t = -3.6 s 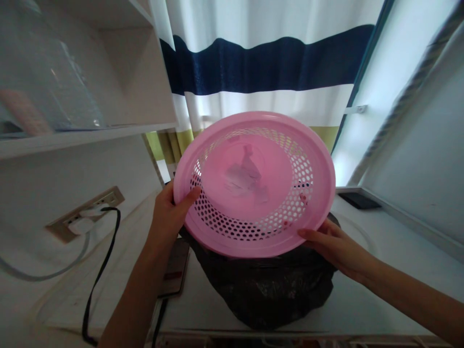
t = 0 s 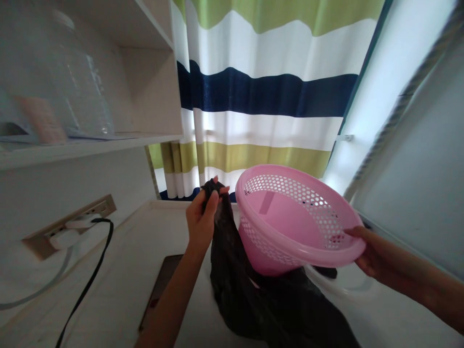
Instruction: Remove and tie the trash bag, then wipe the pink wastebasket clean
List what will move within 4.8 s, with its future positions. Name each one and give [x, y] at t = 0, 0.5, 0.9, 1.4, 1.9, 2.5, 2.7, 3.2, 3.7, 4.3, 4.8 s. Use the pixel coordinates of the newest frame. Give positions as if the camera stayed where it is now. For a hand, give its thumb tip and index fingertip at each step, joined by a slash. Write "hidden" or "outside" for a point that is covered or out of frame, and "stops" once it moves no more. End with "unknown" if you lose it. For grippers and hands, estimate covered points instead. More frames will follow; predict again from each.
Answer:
black trash bag: [270, 304] [278, 293] [279, 292] [280, 302] [299, 255] [278, 286] [283, 280] [286, 288] [287, 304] [287, 312] [282, 306]
pink wastebasket: [291, 218] [269, 199] stops
left hand: [218, 194]/[219, 182] [193, 226]/[206, 232] [200, 238]/[190, 219] [238, 230]/[233, 211] [287, 221]/[281, 211] [293, 230]/[289, 217] [264, 217]/[270, 206] [232, 205]/[244, 206] [300, 237]/[296, 234] [288, 227]/[289, 225] [292, 252]/[290, 241]
right hand: [343, 229]/[344, 244] [297, 203]/[292, 207] [325, 233]/[309, 211] [337, 323]/[321, 308] [327, 220]/[344, 194] [288, 240]/[282, 218] [305, 218]/[302, 213] [325, 208]/[305, 208] [286, 233]/[286, 210] [287, 254]/[286, 214] [291, 222]/[285, 222]

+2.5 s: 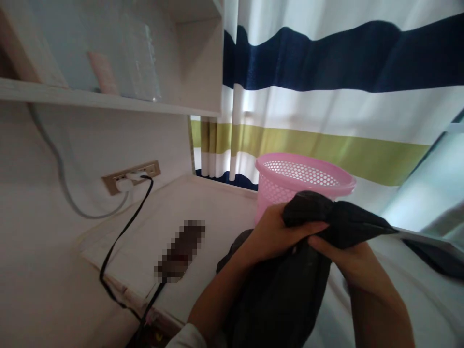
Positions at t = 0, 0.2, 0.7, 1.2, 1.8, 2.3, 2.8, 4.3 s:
black trash bag: [283, 288] [291, 283] [293, 295] [290, 315] [289, 325] [282, 313] [276, 306] [271, 299]
left hand: [325, 224]/[324, 208] [281, 193]/[295, 185] [245, 174]/[260, 178] [334, 238]/[329, 234] [319, 223]/[321, 222] [315, 255]/[317, 240] [291, 234]/[305, 224] [285, 205]/[290, 215]
right hand: [314, 239]/[312, 210] [352, 218]/[348, 209] [397, 212]/[356, 204] [314, 229]/[322, 201] [307, 255]/[319, 203] [324, 217]/[315, 216] [303, 220]/[305, 225] [305, 243]/[301, 233]

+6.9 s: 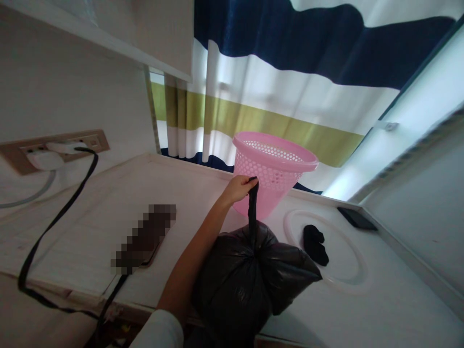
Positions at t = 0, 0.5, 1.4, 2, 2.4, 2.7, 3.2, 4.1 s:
black trash bag: [250, 276] [263, 267] [250, 277] [244, 277] [243, 278] [243, 279] [244, 279] [247, 268]
left hand: [259, 180]/[254, 190] [291, 174]/[288, 184] [252, 249]/[254, 229] [244, 250]/[251, 235] [244, 253]/[250, 238] [244, 253]/[251, 239] [243, 253]/[249, 239] [243, 237]/[251, 226]

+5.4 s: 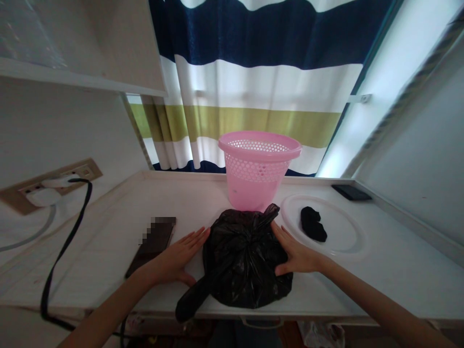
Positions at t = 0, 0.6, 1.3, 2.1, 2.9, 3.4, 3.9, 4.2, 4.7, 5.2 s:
black trash bag: [246, 258] [248, 259] [251, 258] [249, 257] [254, 255] [256, 257] [253, 252] [252, 252] [246, 244] [246, 243]
left hand: [194, 277]/[208, 235] [213, 243]/[225, 228] [239, 241]/[248, 222] [244, 244]/[249, 229] [241, 256]/[244, 219] [249, 257]/[254, 221] [249, 243]/[257, 226] [251, 248]/[257, 227] [246, 242]/[249, 220] [247, 240]/[243, 212]
right hand: [278, 274]/[273, 222] [268, 261]/[267, 217] [257, 270]/[256, 219] unknown

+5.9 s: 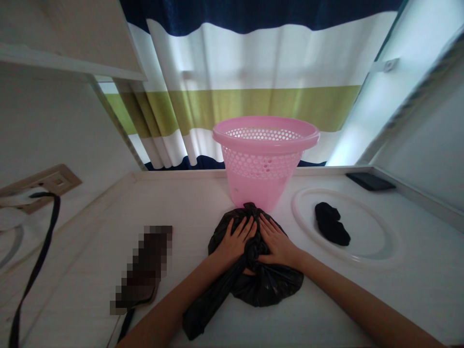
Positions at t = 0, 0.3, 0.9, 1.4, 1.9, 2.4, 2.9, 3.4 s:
black trash bag: [254, 257] [254, 257] [254, 257] [260, 262] [258, 259] [262, 262] [266, 267] [265, 264]
left hand: [253, 247]/[257, 225] [254, 250]/[257, 225] [253, 246]/[257, 225] [242, 275]/[248, 233] [244, 247]/[245, 265] [262, 253]/[258, 231] [279, 224]/[279, 215] [286, 236]/[274, 213]

